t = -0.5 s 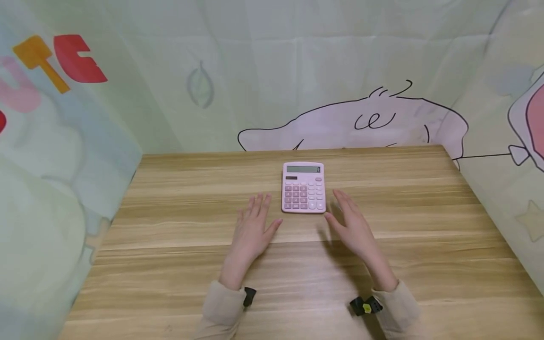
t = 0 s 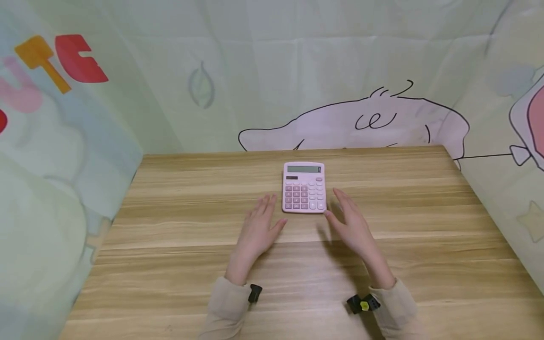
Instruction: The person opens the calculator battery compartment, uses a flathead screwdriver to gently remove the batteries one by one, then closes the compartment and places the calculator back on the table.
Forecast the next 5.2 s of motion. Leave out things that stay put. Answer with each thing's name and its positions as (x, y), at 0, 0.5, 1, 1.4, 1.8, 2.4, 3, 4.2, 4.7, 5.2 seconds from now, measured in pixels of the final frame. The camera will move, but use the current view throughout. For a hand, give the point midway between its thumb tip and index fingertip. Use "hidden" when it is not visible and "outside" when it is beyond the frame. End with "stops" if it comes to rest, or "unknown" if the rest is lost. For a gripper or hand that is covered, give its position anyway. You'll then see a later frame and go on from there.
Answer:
right hand: (319, 198) (318, 198) (317, 196) (315, 194) (315, 191) (314, 188) (312, 186) (306, 186) (312, 183) (314, 183)

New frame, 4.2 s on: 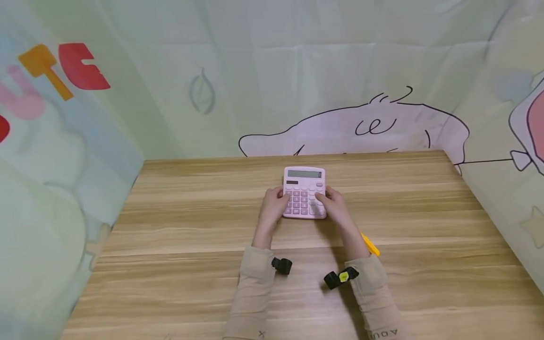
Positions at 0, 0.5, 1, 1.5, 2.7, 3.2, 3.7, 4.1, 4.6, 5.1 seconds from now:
right hand: (307, 191) (313, 188) (315, 188) (317, 186) (317, 186) (319, 184) stops

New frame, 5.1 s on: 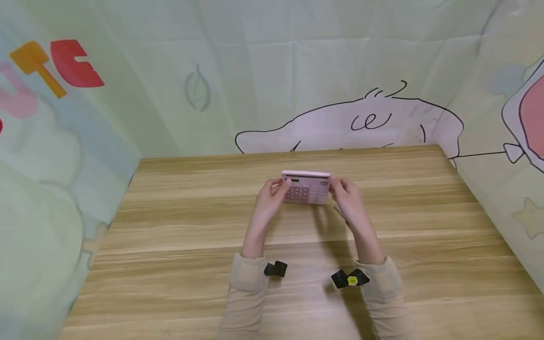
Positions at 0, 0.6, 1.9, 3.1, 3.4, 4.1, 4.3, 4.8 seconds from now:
pink calculator: (306, 187) (306, 188) (305, 192) (304, 200) stops
left hand: (277, 179) (273, 180) (275, 187) (278, 192) (278, 194) (279, 197) stops
right hand: (319, 178) (319, 182) (315, 185) (311, 196) (311, 198) (309, 200) stops

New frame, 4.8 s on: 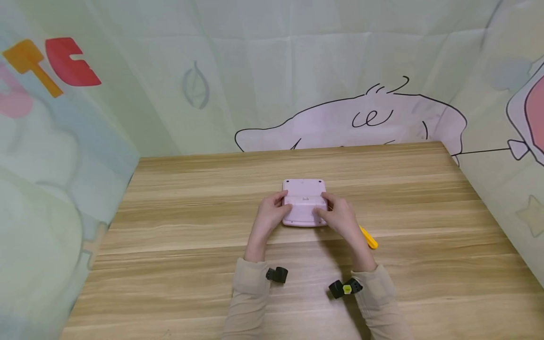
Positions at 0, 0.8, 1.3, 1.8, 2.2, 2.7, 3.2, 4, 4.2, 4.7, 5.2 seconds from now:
right hand: (308, 201) (307, 201) (308, 201) (309, 200) (304, 200) (298, 200) stops

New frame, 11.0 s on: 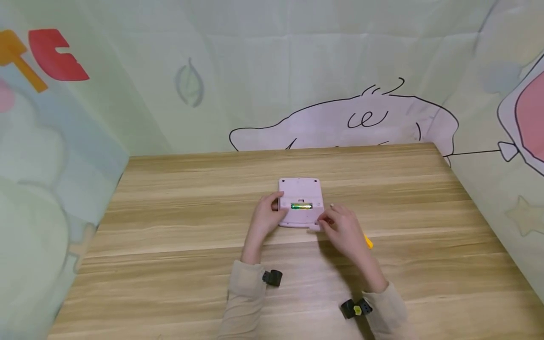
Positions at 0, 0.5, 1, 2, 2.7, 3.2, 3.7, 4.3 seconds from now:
pink battery cover: (315, 228) (319, 240) (319, 243) (321, 244) stops
right hand: (308, 221) (311, 231) (311, 235) (312, 236) (313, 233) (316, 228) (323, 223) (331, 223)

